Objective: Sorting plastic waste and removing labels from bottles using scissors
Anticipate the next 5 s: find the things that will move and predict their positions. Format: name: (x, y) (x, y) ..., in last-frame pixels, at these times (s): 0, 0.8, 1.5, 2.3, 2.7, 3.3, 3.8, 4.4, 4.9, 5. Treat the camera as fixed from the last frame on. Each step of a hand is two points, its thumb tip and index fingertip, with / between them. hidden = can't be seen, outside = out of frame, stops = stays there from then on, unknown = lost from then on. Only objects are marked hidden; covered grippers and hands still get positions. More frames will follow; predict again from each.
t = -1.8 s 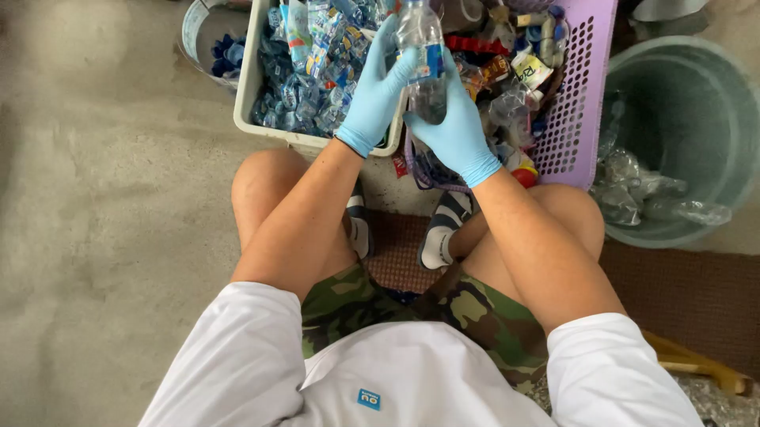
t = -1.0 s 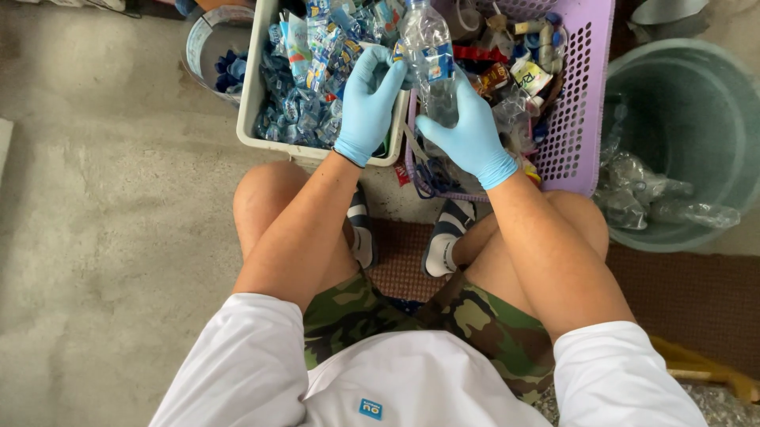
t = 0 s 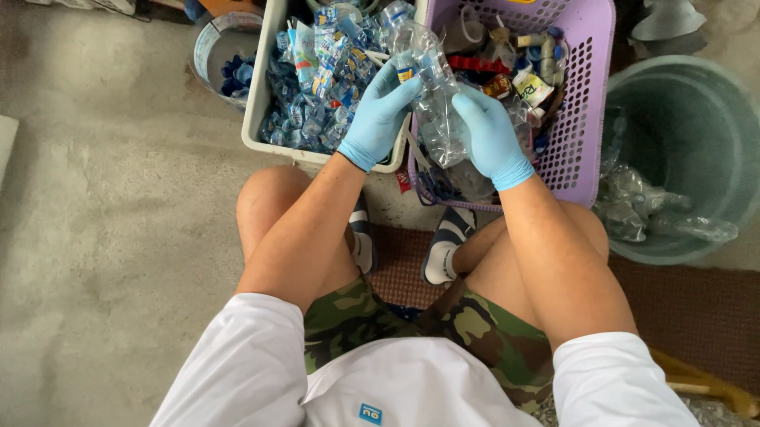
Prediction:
clear plastic bottle: (430, 89) (428, 62) (433, 63) (415, 65) (426, 65) (426, 66) (416, 74) (407, 66) (448, 52) (454, 51)
blue bottle label: (414, 69) (395, 64) (399, 69) (386, 71) (394, 69) (391, 75) (393, 76) (398, 76) (360, 57) (350, 53)
left hand: (416, 82)/(414, 55) (401, 72)/(398, 65) (399, 76)/(395, 77) (393, 70)/(397, 77) (389, 76)/(387, 84) (401, 73)/(403, 71) (404, 73)/(402, 73) (402, 75)/(405, 76) (365, 61)/(364, 65) (353, 54)/(333, 47)
right hand: (455, 97)/(437, 83) (430, 124)/(443, 69) (449, 117)/(431, 78) (424, 127)/(434, 75) (441, 118)/(430, 81) (449, 119)/(446, 66) (449, 107)/(435, 79) (415, 132)/(438, 64) (435, 113)/(474, 51) (440, 112)/(482, 52)

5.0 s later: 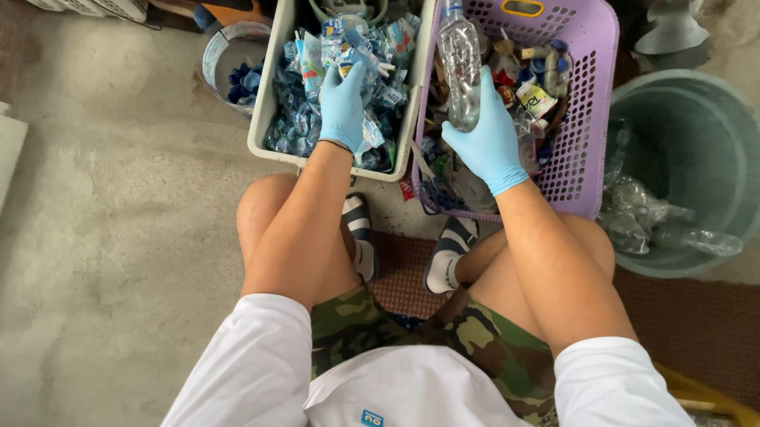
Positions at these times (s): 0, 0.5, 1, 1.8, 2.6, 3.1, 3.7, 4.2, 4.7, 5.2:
clear plastic bottle: (460, 64) (455, 71) (450, 72) (618, 72) (685, 225) (657, 215) stops
blue bottle label: (356, 64) (353, 85) hidden hidden hidden hidden hidden hidden hidden hidden
stained translucent plastic cup: hidden hidden hidden hidden hidden hidden (446, 137) (446, 137) (454, 107) (468, 111)
left hand: (360, 65)/(340, 57) (356, 80)/(339, 89) (358, 86)/(346, 64) (535, 144)/(545, 130) (552, 190)/(564, 180) (522, 205)/(536, 188) (459, 131)/(458, 108) (418, 153)/(419, 133) (431, 129)/(433, 102) (466, 145)/(462, 74)
right hand: (444, 123)/(487, 65) (440, 125)/(481, 69) (438, 128)/(475, 70) (592, 116)/(594, 95) (695, 228)/(679, 232) (694, 189)/(706, 189) (539, 138)/(538, 142) (457, 141)/(455, 118) (461, 116)/(466, 110) (475, 116)/(481, 114)

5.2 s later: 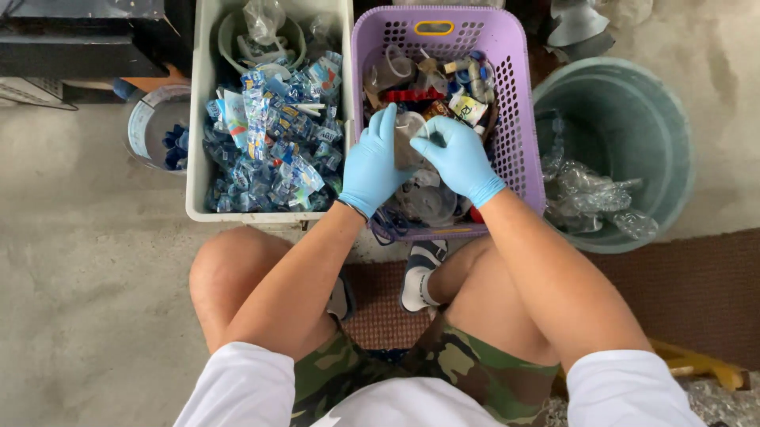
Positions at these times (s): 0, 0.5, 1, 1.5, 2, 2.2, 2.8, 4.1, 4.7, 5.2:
stained translucent plastic cup: (408, 138) (410, 133) (412, 140) (395, 141) (396, 148) (399, 147) (385, 141) (393, 168) (397, 167) (400, 159)
left hand: (413, 170)/(393, 106) (376, 166)/(368, 144) (412, 176)/(395, 107) (397, 157)/(386, 119) (399, 177)/(389, 117) (395, 172)/(388, 128) (387, 162)/(373, 124) (397, 189)/(400, 151) (400, 185)/(404, 152) (418, 169)/(406, 133)
right hand: (414, 144)/(420, 140) (429, 128)/(440, 126) (422, 134)/(432, 132) (400, 147)/(408, 140) (404, 146)/(407, 138) (409, 146)/(415, 139) (387, 147)/(394, 154) (365, 208)/(398, 195) (367, 210)/(389, 199) (366, 183)/(381, 180)

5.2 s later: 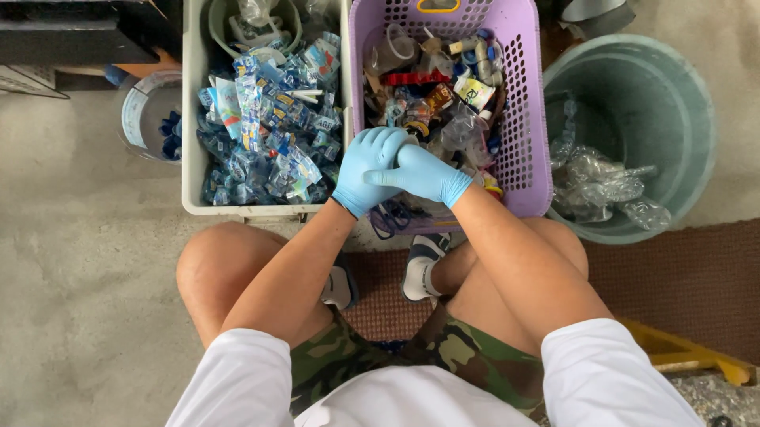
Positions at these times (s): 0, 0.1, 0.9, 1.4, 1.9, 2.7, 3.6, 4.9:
stained translucent plastic cup: (401, 148) (402, 148) (360, 108) (357, 100) (354, 83) (354, 121) (358, 103) (357, 111)
translucent plastic cup with white rim: (394, 49) (394, 49) (394, 49) (395, 43) (409, 51) (407, 151) (395, 126) (395, 120)
left hand: (421, 159)/(408, 121) (418, 154)/(406, 125) (389, 126)/(350, 86) (379, 105)/(341, 82) (381, 82)/(338, 59) (381, 116)/(346, 97) (386, 106)/(353, 84) (345, 109)/(361, 101)
right hand: (364, 177)/(381, 172) (364, 172)/(382, 169) (406, 84)/(415, 77) (398, 59)/(403, 53) (420, 59)/(424, 45) (397, 167)/(403, 130) (371, 150)/(395, 93) (379, 152)/(396, 83)

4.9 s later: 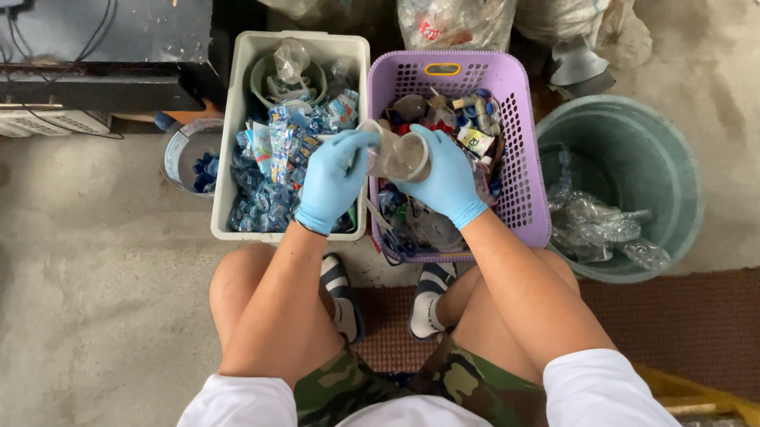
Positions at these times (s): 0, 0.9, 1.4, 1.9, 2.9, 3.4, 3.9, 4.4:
stained translucent plastic cup: (378, 147) (401, 198) (400, 211) (394, 218) (398, 179) (395, 184) (438, 158) (512, 147)
translucent plastic cup with white rim: (408, 158) (407, 199) (406, 211) (400, 218) (406, 180) (402, 186) (444, 160) (518, 147)
left hand: (368, 146)/(382, 140) (401, 212)/(401, 217) (398, 224)/(402, 230) (403, 204)/(405, 200) (412, 179)/(396, 142) (396, 189)/(397, 156) (428, 173)/(412, 135) (471, 179)/(461, 164)
right hand: (394, 185)/(410, 128) (400, 218)/(385, 169) (396, 226)/(379, 182) (382, 226)/(391, 206) (395, 193)/(400, 162) (399, 211)/(404, 192) (431, 187)/(441, 163) (492, 155)/(506, 156)

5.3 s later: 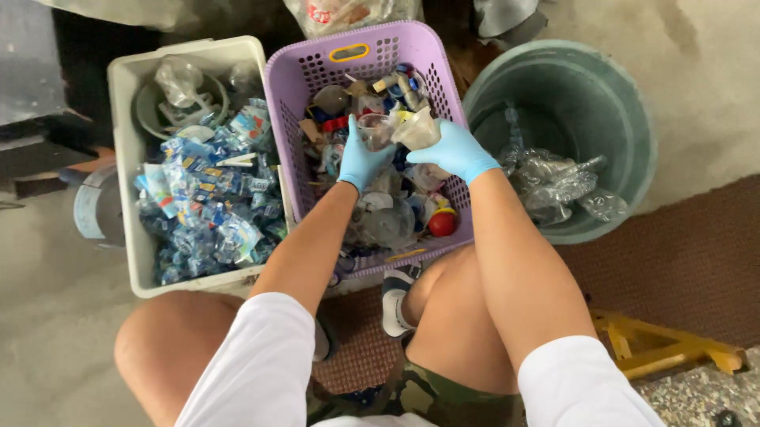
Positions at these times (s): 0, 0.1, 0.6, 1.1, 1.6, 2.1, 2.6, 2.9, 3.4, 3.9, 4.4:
stained translucent plastic cup: (416, 129) (402, 138) (286, 200) (262, 202) (283, 178) (309, 165) (310, 162) (296, 190) (306, 203) (317, 231) (320, 249)
translucent plastic cup with white rim: (419, 130) (405, 139) (289, 206) (265, 208) (286, 186) (312, 180) (317, 168) (304, 192) (313, 203) (324, 230) (325, 248)
crumpled clear plastic cup: (375, 130) (349, 126) (212, 174) (205, 172) (205, 176) (224, 193) (192, 194) (226, 219) (259, 230) (292, 244) (302, 257)
left hand: (396, 148)/(350, 118) (372, 139)/(320, 113) (250, 173)/(230, 152) (242, 175)/(235, 163) (230, 175)/(213, 178) (229, 186)/(233, 171) (187, 188)/(196, 187) (234, 213)/(229, 234) (280, 243)/(293, 223) (329, 281)/(335, 241) (347, 308)/(345, 261)
right hand: (401, 160)/(422, 139) (389, 173)/(406, 143) (284, 249)/(257, 188) (250, 245)/(244, 173) (269, 225)/(265, 174) (293, 202)/(288, 153) (297, 207)/(292, 146) (291, 226)/(278, 171) (309, 234)/(284, 188) (321, 256)/(306, 222) (323, 275)/(307, 239)

